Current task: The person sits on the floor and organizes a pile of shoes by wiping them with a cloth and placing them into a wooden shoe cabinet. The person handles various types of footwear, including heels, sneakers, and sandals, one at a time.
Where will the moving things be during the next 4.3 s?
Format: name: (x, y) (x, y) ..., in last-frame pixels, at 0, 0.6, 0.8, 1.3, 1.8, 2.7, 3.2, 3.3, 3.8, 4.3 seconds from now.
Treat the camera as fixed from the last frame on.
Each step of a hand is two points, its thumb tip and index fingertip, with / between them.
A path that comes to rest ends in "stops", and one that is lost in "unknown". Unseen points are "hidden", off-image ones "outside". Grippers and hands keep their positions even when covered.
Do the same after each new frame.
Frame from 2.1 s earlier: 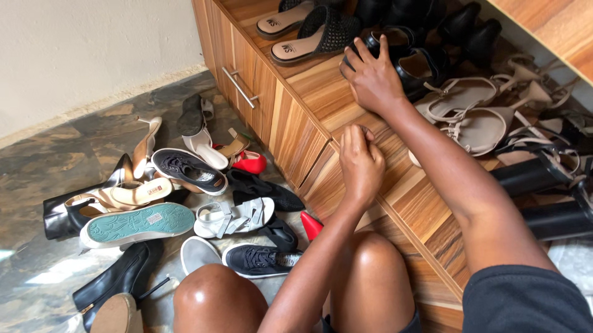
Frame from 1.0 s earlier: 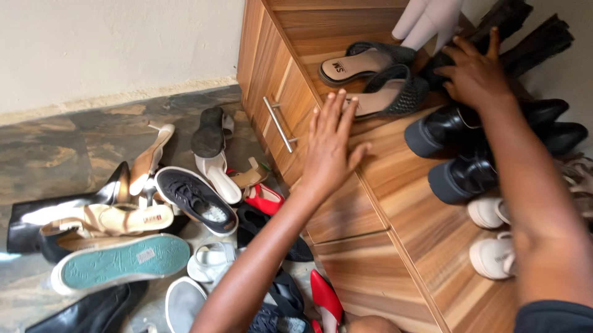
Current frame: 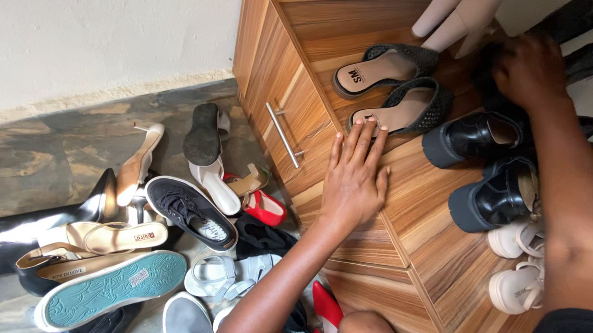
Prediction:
black woven slide sandal: (385, 70) (385, 70) (385, 70) (385, 70) (399, 64) (403, 64) (412, 54) (412, 55) (412, 60) (424, 50)
black woven slide sandal: (403, 110) (403, 110) (403, 110) (403, 110) (435, 106) (415, 117) (418, 95) (418, 94) (421, 98) (440, 84)
pair of black boots: (547, 51) (539, 79) stops
pair of beige heeled boots: (458, 22) (445, 12) (481, 4) (491, 26) (491, 26) (491, 26) (491, 26) (491, 26) (491, 26) (482, 16)
left hand: (387, 168)/(381, 123) (389, 165)/(383, 122) (385, 165)/(382, 121) (384, 165)/(382, 121) (390, 167)/(375, 122) (388, 170)/(373, 129) (385, 159)/(373, 119) (380, 150)/(374, 110) (385, 139)/(376, 104) (382, 135)/(376, 100)
right hand: (502, 74)/(502, 59) (446, 33)/(437, 23) (462, 38)/(452, 22) (385, 58)/(383, 46) (365, 87)/(367, 66) (414, 93)/(417, 74) (439, 68)/(441, 64) (441, 70)/(443, 66) (429, 77)/(427, 62) (485, 16)/outside

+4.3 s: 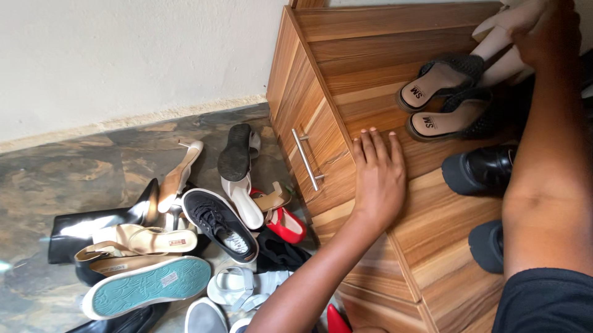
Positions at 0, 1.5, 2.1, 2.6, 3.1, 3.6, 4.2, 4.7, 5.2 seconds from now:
black woven slide sandal: (454, 117) (455, 119) (439, 130) (443, 117) (465, 121) stops
pair of black platform shoes: (484, 190) (484, 190) (484, 190) (484, 190) (484, 190) (534, 218) (524, 219) (522, 224) (514, 215)
pair of beige heeled boots: (510, 39) (534, 71) stops
left hand: (394, 165)/(388, 130) (412, 163)/(397, 134) (413, 166)/(402, 132) (415, 163)/(403, 135) (422, 168)/(408, 138) stops
right hand: (513, 38)/outside (475, 98)/(465, 85) (458, 98)/(453, 91) (456, 101)/(459, 77) (474, 204)/(511, 167) (488, 198)/(533, 180) (507, 210)/(543, 190) (510, 224)/(523, 216) (515, 201)/(524, 193)

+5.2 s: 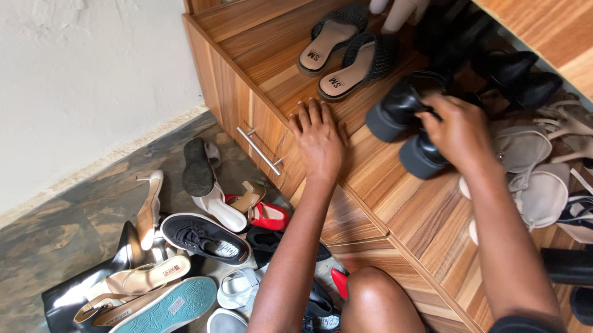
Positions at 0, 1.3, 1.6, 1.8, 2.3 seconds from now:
left hand: (341, 121)/(319, 101) (218, 328)/(203, 305) outside outside outside

